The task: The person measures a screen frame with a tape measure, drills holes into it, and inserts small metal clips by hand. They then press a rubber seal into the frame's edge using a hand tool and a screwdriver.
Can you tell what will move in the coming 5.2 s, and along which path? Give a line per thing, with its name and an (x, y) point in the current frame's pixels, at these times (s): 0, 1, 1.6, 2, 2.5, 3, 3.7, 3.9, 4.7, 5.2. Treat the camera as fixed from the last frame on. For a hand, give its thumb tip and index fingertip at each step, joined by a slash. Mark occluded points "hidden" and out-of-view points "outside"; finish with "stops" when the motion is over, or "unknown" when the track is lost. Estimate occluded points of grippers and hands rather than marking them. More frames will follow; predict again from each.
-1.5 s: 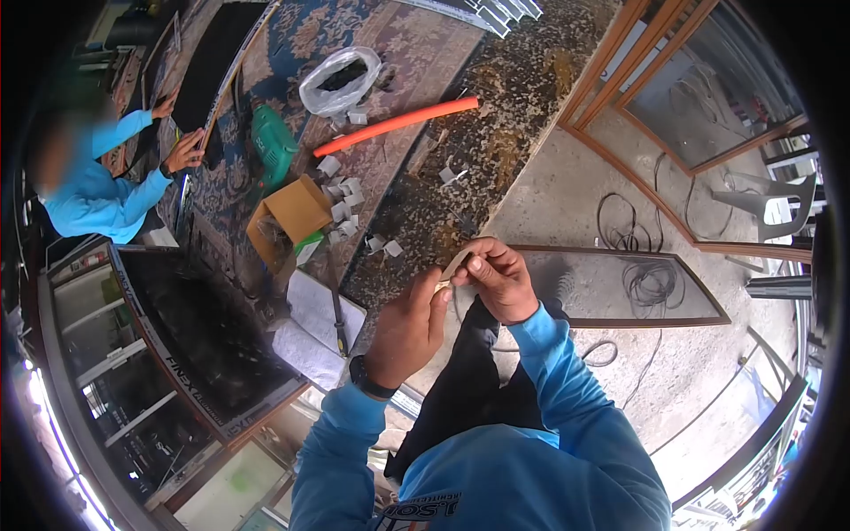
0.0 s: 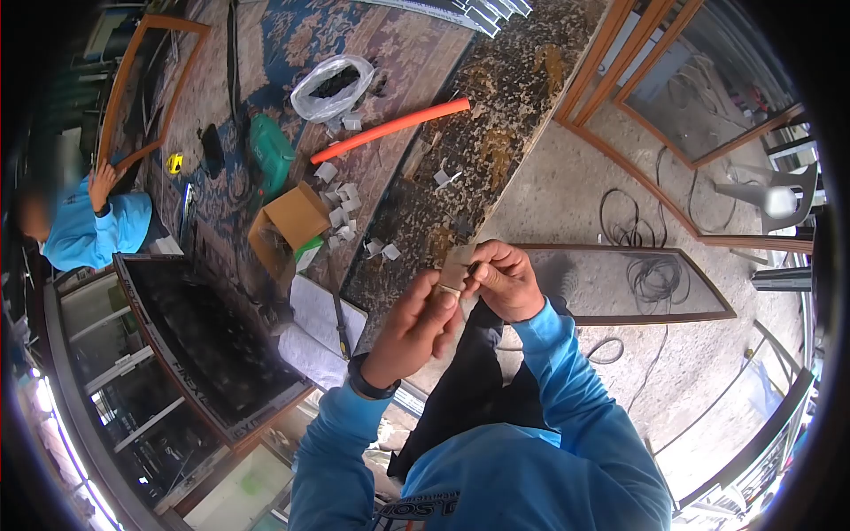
brown-framed mesh screen: (619, 284) (619, 284) (619, 284) (626, 269) (632, 254) (634, 258) (635, 262) stops
wooden-handled knife: (453, 276) (405, 238) (414, 201) stops
small dark clip: (471, 268) (488, 263) (480, 268) (506, 275) (526, 258) (528, 261) hidden hidden hidden hidden
left hand: (454, 296)/(460, 291) (411, 253)/(413, 242) (481, 277)/(479, 265) (508, 281)/(502, 265) (524, 261)/(526, 254) (527, 263)/(529, 258) (528, 269)/(530, 264) stops
right hand: (482, 268)/(469, 260) (494, 263)/(482, 254) (524, 306)/(526, 278) (552, 293)/(554, 289) (571, 264)/(579, 253) (576, 270)/(580, 260) (578, 272)/(580, 264) (578, 276)/(579, 265) stops

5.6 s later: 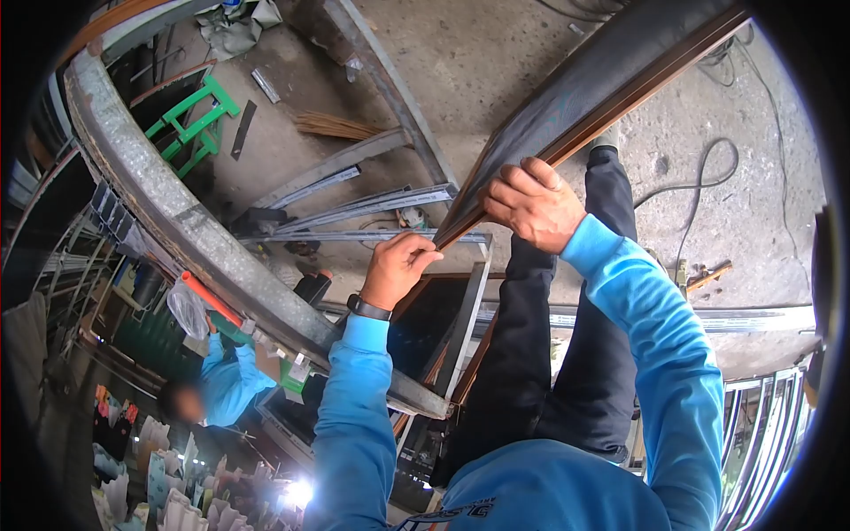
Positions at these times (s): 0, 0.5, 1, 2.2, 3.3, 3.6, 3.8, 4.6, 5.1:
brown-framed mesh screen: (584, 104) (587, 107) (587, 105) (535, 234) (519, 300) (530, 285) (529, 290) (531, 294) (537, 293)
hand tool with black and yellow handle: hidden hidden hidden (349, 395) (366, 336) (368, 295) (373, 295) (382, 299) (397, 299)
left hand: (438, 255)/(430, 250) (432, 252)/(431, 246) (439, 254)/(434, 249) (368, 393)/(360, 390) (369, 382)/(353, 389) (376, 369)/(364, 377) (379, 361)/(368, 372) (391, 368)/(379, 370) (422, 393)/(391, 362)
right hand: (505, 213)/(488, 197) (508, 216)/(490, 200) (505, 215)/(488, 200) (523, 241)/(510, 221) (430, 295)/(410, 282) (428, 281)/(425, 270) (431, 286)/(428, 274) (436, 289)/(431, 278) (439, 287)/(435, 279)

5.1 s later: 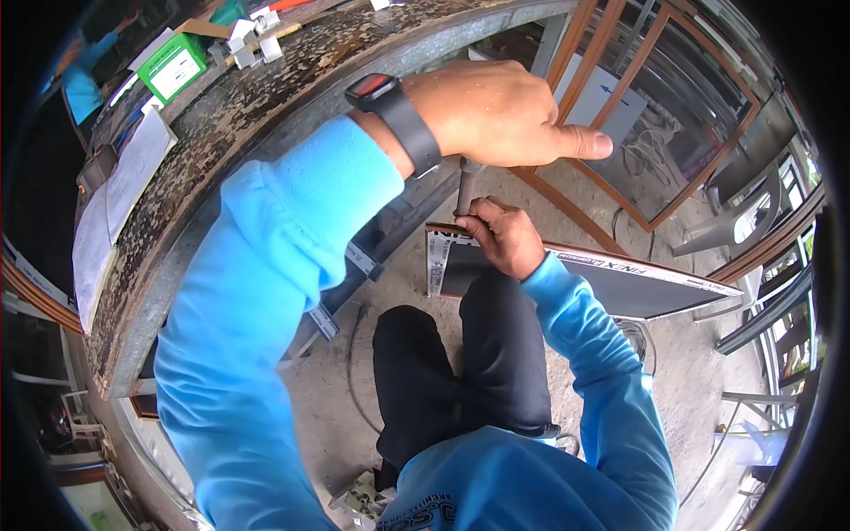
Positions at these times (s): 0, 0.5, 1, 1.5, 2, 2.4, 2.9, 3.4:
brown-framed mesh screen: (582, 279) (580, 266) (671, 207) hidden hidden (760, 204) (596, 231) (530, 206)
left hand: (587, 157)/(494, 137) (136, 110)/(144, 81) (278, 129)/(262, 123) (643, 163)/(592, 126) (731, 91)/(695, 78) (723, 215)/(701, 191) (547, 286)/(526, 266) (507, 286)/(477, 272)
right hand: (461, 224)/(467, 217) (505, 247)/(509, 219) (656, 179)/(666, 162) unknown

